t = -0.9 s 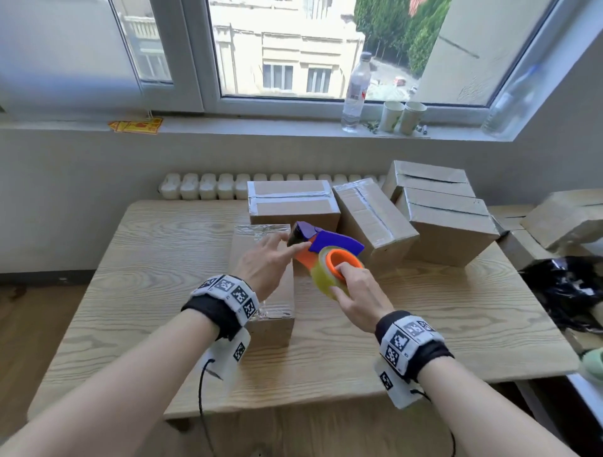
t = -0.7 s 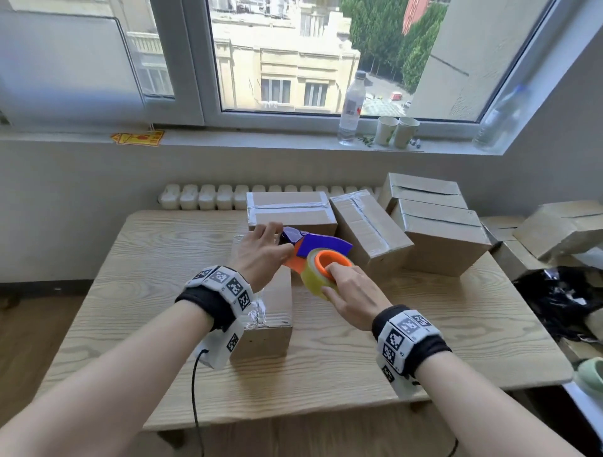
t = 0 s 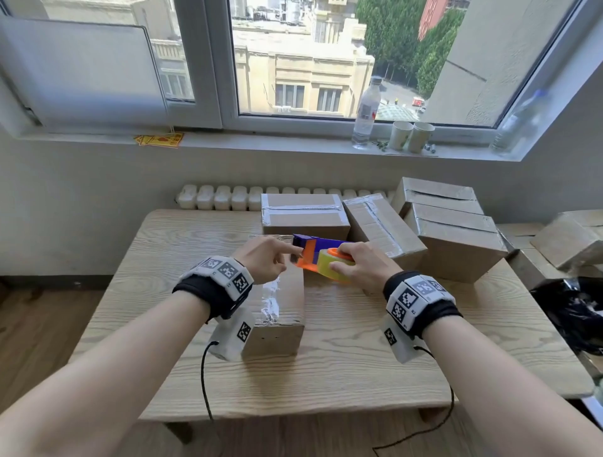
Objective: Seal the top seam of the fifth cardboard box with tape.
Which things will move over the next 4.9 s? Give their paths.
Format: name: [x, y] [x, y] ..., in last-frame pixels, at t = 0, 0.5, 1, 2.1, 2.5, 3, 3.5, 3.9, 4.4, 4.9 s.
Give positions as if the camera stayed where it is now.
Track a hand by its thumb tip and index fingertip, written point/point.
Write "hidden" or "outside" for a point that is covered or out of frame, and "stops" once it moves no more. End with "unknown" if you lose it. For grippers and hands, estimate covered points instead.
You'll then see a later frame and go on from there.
orange and blue tape dispenser: [323, 257] [331, 269] [365, 292] [349, 340] [348, 339] [359, 340] [404, 348] [399, 350] [377, 341] [374, 338]
left hand: [282, 261]/[305, 246] [287, 270]/[289, 267] [281, 286]/[279, 282] [241, 316]/[222, 327] [246, 318]/[223, 322] [307, 344]/[307, 308] [307, 354]/[306, 312] [312, 353]/[310, 314] [308, 350]/[313, 307] [308, 353]/[314, 308]
right hand: [329, 264]/[336, 264] [337, 269]/[347, 268] [350, 276]/[370, 281] [334, 311]/[355, 319] [333, 314]/[357, 321] [347, 306]/[353, 319] [374, 321]/[394, 335] [376, 309]/[401, 322] [362, 303]/[392, 314] [365, 304]/[380, 315]

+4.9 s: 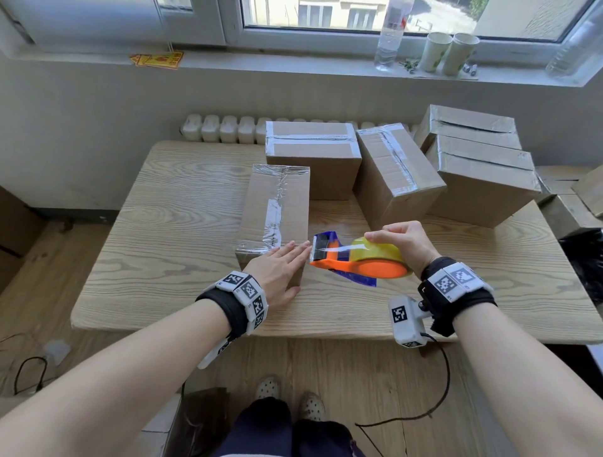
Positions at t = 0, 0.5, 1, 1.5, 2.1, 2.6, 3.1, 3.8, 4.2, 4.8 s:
orange and blue tape dispenser: [360, 259] [366, 256] [351, 251] [340, 268] [329, 263] stops
left hand: [304, 282]/[313, 240] [304, 284]/[315, 241] [299, 274]/[300, 234] [267, 273]/[260, 239] [244, 266]/[233, 239] [239, 256]/[239, 239] [246, 259]/[245, 246] [243, 256]/[244, 240] [240, 256]/[246, 242] [215, 233]/[217, 222]
right hand: [364, 235]/[380, 248] [372, 233]/[378, 242] [351, 257]/[361, 264] [332, 295]/[338, 294] [309, 281]/[308, 239] [315, 254]/[311, 240] [301, 252]/[304, 253] [295, 234]/[289, 231] [307, 263]/[307, 252] [287, 269]/[270, 244]

